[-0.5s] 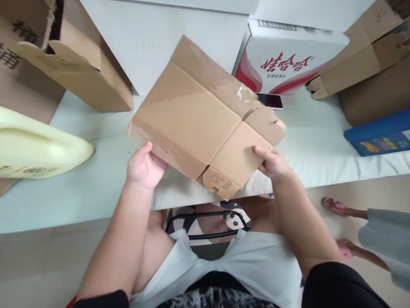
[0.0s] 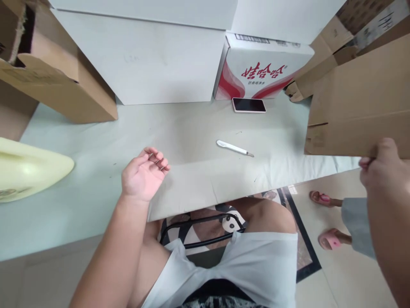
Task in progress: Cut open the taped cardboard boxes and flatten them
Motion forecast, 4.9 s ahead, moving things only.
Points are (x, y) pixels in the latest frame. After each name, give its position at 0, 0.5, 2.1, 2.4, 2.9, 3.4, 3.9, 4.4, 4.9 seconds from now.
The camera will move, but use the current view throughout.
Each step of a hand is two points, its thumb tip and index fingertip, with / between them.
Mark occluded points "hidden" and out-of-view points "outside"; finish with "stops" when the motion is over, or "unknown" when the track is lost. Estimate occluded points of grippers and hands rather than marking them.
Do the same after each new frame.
brown cardboard box: (362, 107) (271, 101) stops
brown cardboard box: (61, 73) (61, 73) (165, 184) (174, 184) (179, 167) (177, 161) (181, 161) (180, 159) (186, 132)
left hand: (149, 155)/(150, 153) (137, 155)/(141, 155) unknown
right hand: (369, 138)/(396, 143) (321, 106)/(319, 106) (233, 215)/(224, 231) (240, 211)/(230, 222) (227, 184)/(230, 187) (215, 174)/(219, 165) (227, 178)/(212, 168) (220, 156)/(213, 152) (228, 181)/(216, 152)

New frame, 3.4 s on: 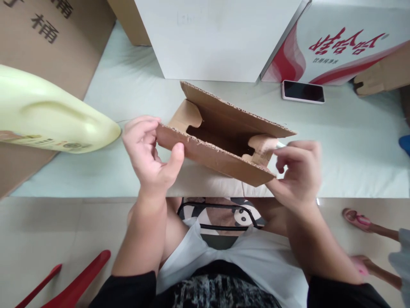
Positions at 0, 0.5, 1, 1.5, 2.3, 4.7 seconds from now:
brown cardboard box: (221, 141) (223, 142) (218, 141) (233, 109) (233, 144) (230, 143)
white utility knife: (279, 145) (279, 145) (279, 145) (279, 145) (279, 145) (314, 205)
left hand: (185, 144)/(152, 125) (190, 138)/(186, 130) (165, 131)/(171, 119) (186, 132)/(203, 143) (219, 168)/(232, 145) (224, 169)/(229, 145)
right hand: (258, 163)/(268, 154) (278, 171)/(256, 156) (262, 145)/(250, 139) (279, 174)/(269, 139) (272, 145)/(269, 133) (261, 189)/(258, 176)

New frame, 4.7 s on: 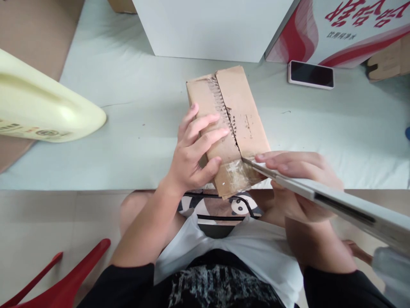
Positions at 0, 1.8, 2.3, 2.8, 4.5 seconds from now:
brown cardboard box: (229, 130) (229, 131) (230, 132) (230, 132) (210, 104)
white utility knife: (333, 204) hidden hidden (358, 185) (283, 137)

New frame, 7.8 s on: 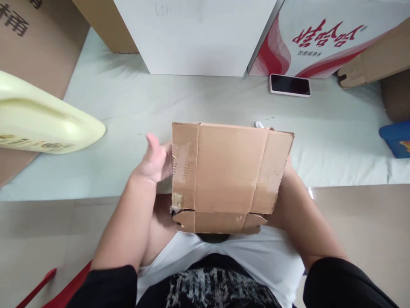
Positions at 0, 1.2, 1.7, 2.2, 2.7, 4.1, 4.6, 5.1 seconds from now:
brown cardboard box: (227, 175) hidden outside (396, 26) (396, 26) (396, 26) (396, 26) hidden
brown cardboard box: hidden (95, 65) (95, 65) (95, 65) (95, 65) (197, 163) (199, 148) (206, 141)
left hand: (168, 135)/(190, 152) (169, 128)/(174, 127) (179, 127)/(182, 128) (181, 125)/(185, 130) (175, 124)/(181, 133) unknown

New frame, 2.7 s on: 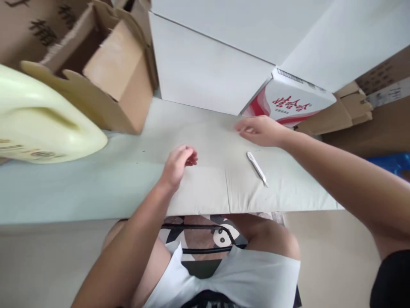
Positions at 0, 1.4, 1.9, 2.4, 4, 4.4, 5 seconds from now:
brown cardboard box: (102, 77) (200, 185) (198, 170) (204, 164) (225, 143) (217, 154) (214, 155)
right hand: (240, 133)/(235, 132) (260, 248)/(249, 256) (262, 212)/(248, 201) (243, 194)/(251, 186) (257, 199)/(257, 173) (249, 189)/(241, 176) (244, 190)/(234, 177)

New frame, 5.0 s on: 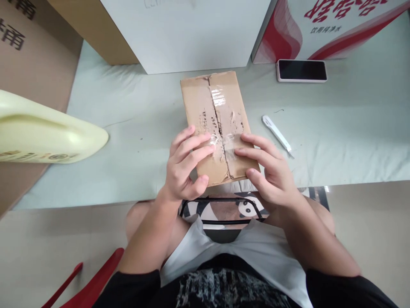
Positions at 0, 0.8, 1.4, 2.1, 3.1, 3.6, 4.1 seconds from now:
brown cardboard box: (219, 128) (220, 128) (227, 131) (223, 132) stops
white utility knife: (277, 135) (268, 130) (347, 130) hidden (310, 183) (322, 181) (324, 186)
left hand: (207, 178)/(215, 151) (207, 178)/(216, 150) (226, 193)/(223, 152) (231, 196)/(224, 157) (231, 196)/(224, 154) (232, 197)/(223, 155) (230, 196)/(215, 154)
right hand: (243, 170)/(230, 155) (273, 140)/(269, 135) (322, 136)/(332, 123) unknown

